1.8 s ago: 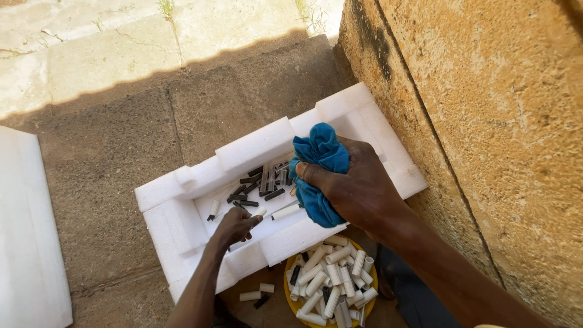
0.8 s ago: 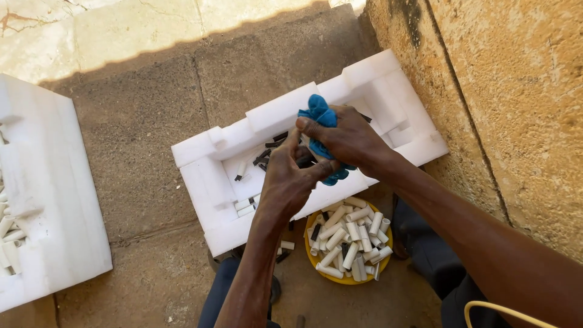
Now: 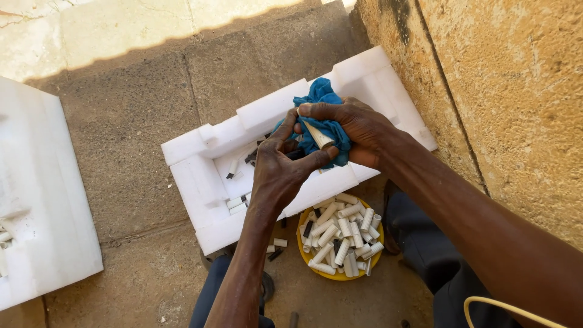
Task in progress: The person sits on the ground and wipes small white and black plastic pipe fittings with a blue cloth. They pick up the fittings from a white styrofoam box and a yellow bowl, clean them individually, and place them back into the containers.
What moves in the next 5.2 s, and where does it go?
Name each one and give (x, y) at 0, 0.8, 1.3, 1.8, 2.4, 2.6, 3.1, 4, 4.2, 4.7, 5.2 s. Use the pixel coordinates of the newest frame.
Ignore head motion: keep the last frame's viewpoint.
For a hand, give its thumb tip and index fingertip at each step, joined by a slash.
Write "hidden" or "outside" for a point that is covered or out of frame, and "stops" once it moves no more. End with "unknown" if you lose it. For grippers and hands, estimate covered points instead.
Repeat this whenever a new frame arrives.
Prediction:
blue cloth: (321, 120) (315, 138) (313, 139) (311, 138) (303, 137) (302, 138) (314, 132) (316, 144) (315, 133) (295, 126) (339, 100)
ribbed white plastic tube: (318, 135) (293, 127) (283, 134) (275, 125) (258, 124) (252, 124) (263, 151) (289, 162) (291, 166) (279, 166) (263, 179)
short black tube: (295, 153) (278, 149) (267, 146) (255, 143) (257, 153) (257, 156) (282, 144) (279, 151) (278, 152) (284, 150) (288, 149)
left hand: (339, 144)/(297, 101) (312, 149)/(284, 111) (280, 133)/(290, 121) (287, 129)/(279, 112) (249, 113)/(259, 122) (238, 112)/(252, 122) (267, 130)/(269, 133) (305, 148)/(303, 134) (311, 148)/(308, 133) (279, 129)/(284, 142) (286, 161)/(283, 153)
right hand: (287, 103)/(307, 116) (281, 99)/(287, 124) (270, 117)/(290, 126) (284, 111)/(288, 117) (282, 129)/(292, 128) (286, 128)/(300, 128) (292, 126)/(308, 128) (303, 99)/(299, 127) (302, 94)/(305, 121) (276, 115)/(297, 124) (325, 70)/(337, 87)

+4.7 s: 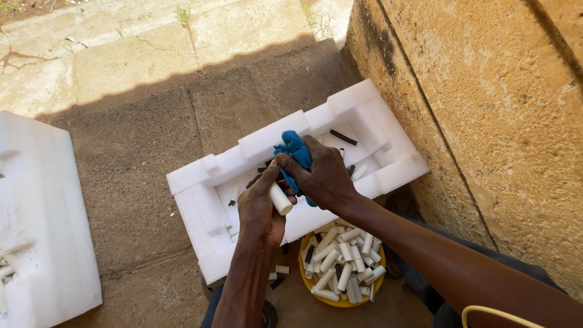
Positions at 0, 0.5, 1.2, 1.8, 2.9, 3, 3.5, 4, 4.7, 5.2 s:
blue cloth: (294, 162) (333, 137) (326, 138) (323, 143) (319, 144) (319, 145) (334, 133) (331, 135) stops
ribbed white plastic tube: (280, 199) (265, 210) (327, 269) hidden hidden hidden hidden hidden hidden hidden
short black tube: (284, 185) (289, 183) (342, 264) hidden (361, 276) (358, 274) (344, 263) stops
ribbed cream plastic tube: hidden hidden (265, 216) (265, 216) (265, 216) (265, 216) (265, 216) (265, 216) (265, 216) (286, 204)
left hand: (280, 164)/(285, 175) (286, 193)/(283, 185) (338, 263)/(336, 267) (339, 264)/(336, 248) (351, 266)/(360, 277) (348, 264)/(355, 274) (278, 226)/(284, 230) (245, 220)/(238, 227) (238, 227)/(244, 234) (272, 207)/(265, 216)
right hand: (277, 153)/(295, 160) (320, 111)/(330, 126) (314, 114)/(325, 130) (308, 120)/(321, 137) (303, 126)/(317, 141) (303, 125)/(316, 142) (319, 111)/(332, 127) (308, 114)/(323, 131) (307, 121)/(323, 136) (303, 127)/(319, 140)

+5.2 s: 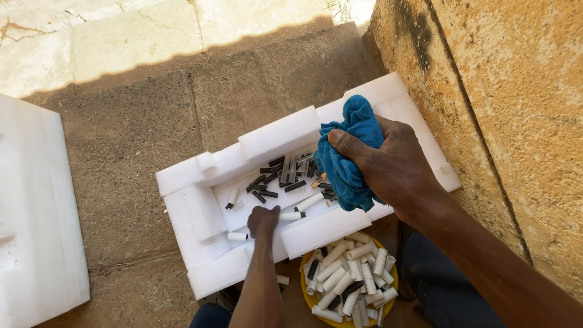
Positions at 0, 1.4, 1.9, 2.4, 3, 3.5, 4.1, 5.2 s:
blue cloth: (349, 153) (341, 161) (344, 162) (341, 158) (339, 167) (334, 171) (336, 170) (289, 217)
ribbed cream plastic tube: (290, 217) hidden (297, 216) hidden hidden (299, 210) hidden hidden
smooth cream plastic tube: (310, 201) (310, 201) (310, 201) (312, 202) (315, 202) (295, 204) (299, 214) (266, 208)
left hand: (274, 210)/(266, 219) (303, 217)/(293, 213) (297, 219)/(286, 220) (325, 208)/(318, 201) (316, 208)/(308, 203) (290, 216)/(289, 208) (302, 219)/(296, 214) (274, 201)/(274, 215)
right hand: (317, 136)/(336, 154) (310, 145)/(330, 159) (316, 151)/(333, 164) (311, 145)/(330, 163) (312, 154)/(329, 166) (304, 164)/(323, 173) (307, 161)/(326, 170) (263, 200)/(281, 214)

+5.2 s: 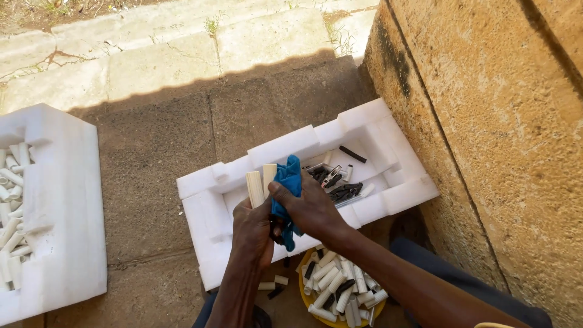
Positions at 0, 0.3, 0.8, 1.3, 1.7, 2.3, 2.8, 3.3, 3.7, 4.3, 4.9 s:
blue cloth: (287, 196) (302, 180) (313, 173) (312, 186) (320, 173) (350, 229) (376, 286) (358, 247) (331, 186) (340, 168) (319, 184)
ribbed cream plastic tube: (255, 188) (272, 172) (270, 167) (282, 188) (279, 179) (318, 177) (312, 185) (300, 187) (287, 184) (314, 182) (273, 171)
smooth cream plastic tube: (270, 179) (277, 159) (274, 174) (258, 190) (256, 189) (299, 174) (299, 194) (319, 200) (297, 196) (311, 164) (285, 202)
curved black tube: (276, 237) (282, 231) (292, 222) (293, 232) (293, 239) hidden hidden (331, 245) (326, 233) (307, 232) (289, 231)
left hand: (276, 188)/(276, 199) (288, 165)/(283, 176) (295, 161)/(298, 179) (298, 188)/(299, 198) (299, 186)/(299, 183) (334, 178)/(330, 181) (332, 182)/(339, 187) (328, 190)/(336, 182) (313, 178)/(321, 183) (331, 176)/(336, 198) (298, 171)/(302, 176)
right hand: (268, 182)/(281, 194) (284, 161)/(292, 172) (294, 150)/(305, 164) (293, 167)/(305, 186) (304, 150)/(309, 155) (320, 202)/(330, 220) (370, 272)/(379, 278) (356, 228)/(362, 248) (309, 157)/(314, 164) (314, 161)/(322, 165) (290, 157)/(303, 176)

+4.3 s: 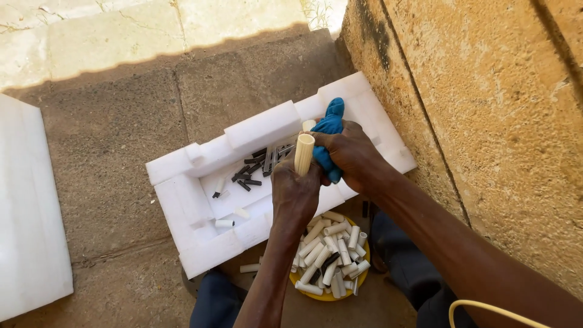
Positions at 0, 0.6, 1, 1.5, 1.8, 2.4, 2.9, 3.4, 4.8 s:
blue cloth: (329, 138) (309, 155) (309, 142) (335, 148) (330, 193) (363, 297) (356, 294) (344, 182) (301, 166)
ribbed cream plastic tube: (303, 154) (258, 144) (269, 148) (274, 147) (295, 152) (313, 161) (309, 158) (300, 151) (278, 139)
smooth cream plastic tube: (310, 127) (296, 164) (295, 160) (307, 165) (333, 214) (361, 269) hidden hidden hidden
curved black tube: (298, 206) (279, 206) (289, 211) (295, 209) hidden hidden hidden hidden hidden
left hand: (321, 147)/(326, 169) (287, 141)/(289, 148) (292, 153)/(294, 160) (295, 156)/(294, 148) (304, 160)/(293, 143) (326, 168)/(322, 172) (328, 158)/(327, 172) (301, 152)/(315, 161) (303, 150)/(267, 126)
right hand: (301, 131)/(309, 136) (277, 127)/(291, 148) (295, 133)/(298, 133) (310, 133)/(312, 132) (298, 177)/(319, 195) (345, 259)/(355, 271) (348, 276)/(353, 284) (326, 152)/(341, 182) (283, 115)/(280, 144)

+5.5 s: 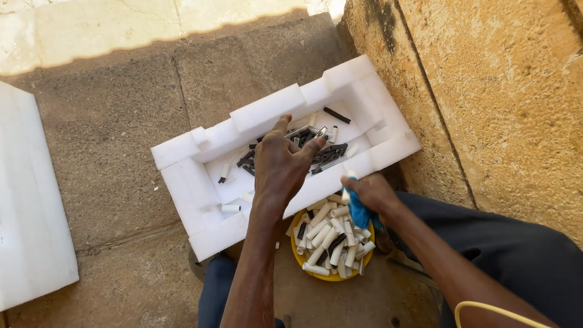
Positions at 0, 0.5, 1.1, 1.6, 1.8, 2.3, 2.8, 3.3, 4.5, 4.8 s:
blue cloth: (360, 209) (360, 265) (343, 165) (321, 176) (319, 164) (316, 158) (319, 139) (331, 117) (401, 70) (413, 70)
ribbed cream plastic tube: (349, 187) (351, 233) hidden hidden hidden hidden hidden hidden hidden hidden
left hand: (325, 142)/(291, 118) (307, 122)/(299, 122) (298, 120)/(303, 128) (268, 107)/(284, 113) (274, 118)/(279, 115) (298, 136)/(288, 126) (309, 133)/(312, 140) (293, 171)/(289, 171) (290, 158)/(280, 158) (300, 157)/(274, 134)
right hand: (342, 183)/(354, 201) (345, 245)/(362, 244) (332, 128)/(332, 150) (289, 166)/(298, 171) (290, 141)/(299, 153) (288, 115)/(299, 143) (300, 109)/(318, 135) (320, 84)/(326, 104) (411, 32)/(398, 43) (416, 35)/(405, 35)

